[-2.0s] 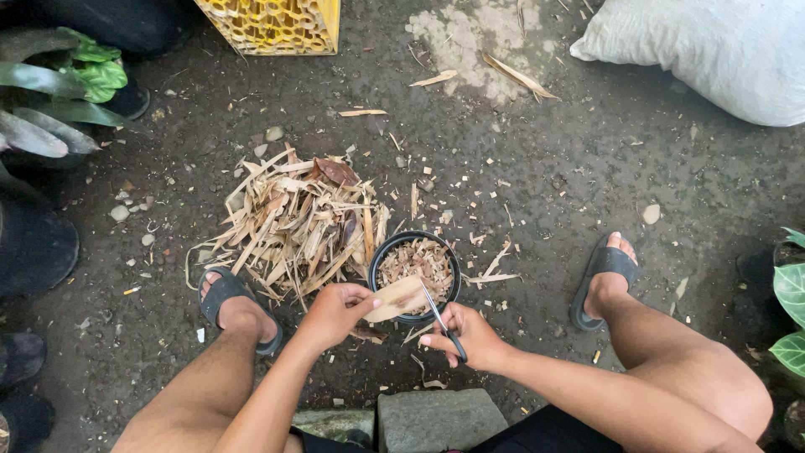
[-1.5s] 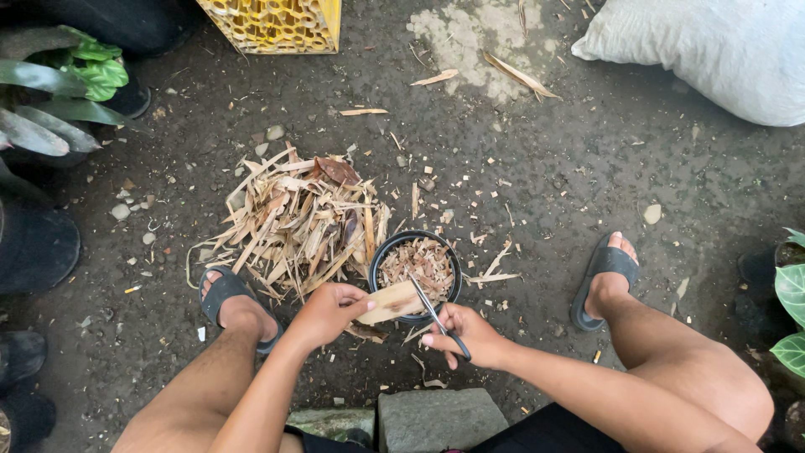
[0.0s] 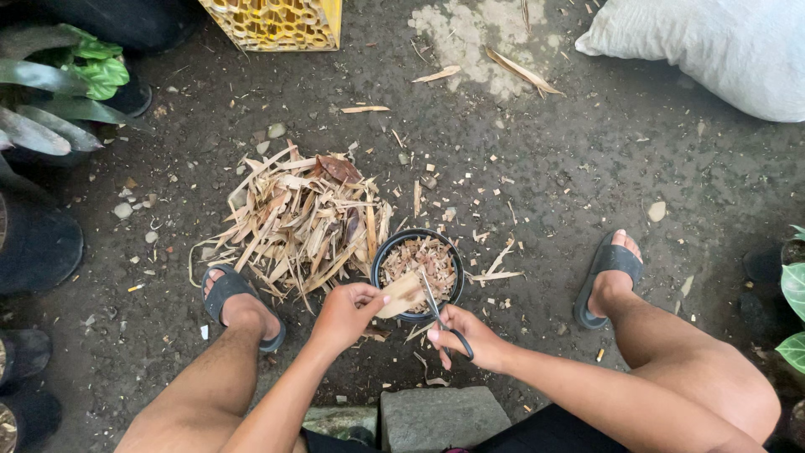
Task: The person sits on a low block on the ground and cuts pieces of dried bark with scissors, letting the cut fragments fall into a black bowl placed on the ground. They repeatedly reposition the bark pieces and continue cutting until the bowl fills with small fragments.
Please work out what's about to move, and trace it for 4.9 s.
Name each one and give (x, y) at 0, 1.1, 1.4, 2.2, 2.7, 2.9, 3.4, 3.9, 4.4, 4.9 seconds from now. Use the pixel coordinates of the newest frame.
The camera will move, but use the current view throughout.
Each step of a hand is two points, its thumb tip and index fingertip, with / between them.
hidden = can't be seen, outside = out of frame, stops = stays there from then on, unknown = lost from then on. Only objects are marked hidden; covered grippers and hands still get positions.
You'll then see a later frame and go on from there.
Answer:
left hand: (386, 301)/(383, 303) (391, 306)/(387, 307) (392, 308)/(387, 309) (395, 299)/(389, 300) (395, 308)/(389, 308) (392, 304)/(387, 307) (396, 298)/(388, 305) (389, 289)/(387, 289) (397, 301)/(388, 304) (402, 307)/(395, 312)
right hand: (426, 332)/(439, 330) (425, 348)/(441, 336) (425, 340)/(437, 332) (422, 340)/(435, 330) (423, 351)/(438, 338) (424, 348)/(436, 337) (421, 344)/(433, 334) (423, 333)/(435, 330) (423, 339)/(431, 333) (421, 342)/(436, 333)

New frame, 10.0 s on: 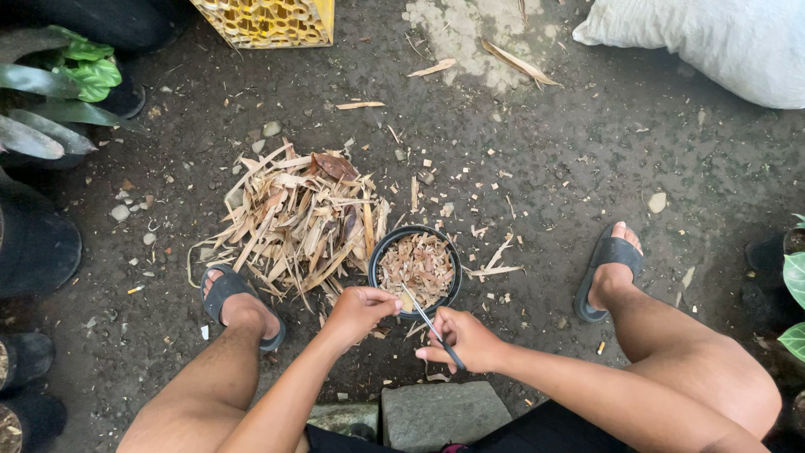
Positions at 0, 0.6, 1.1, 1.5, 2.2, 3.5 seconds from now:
left hand: (397, 305)/(400, 302) (395, 300)/(397, 299) (401, 296)/(402, 294) (409, 299)/(410, 299) (410, 299)/(411, 297) (415, 296)/(416, 295)

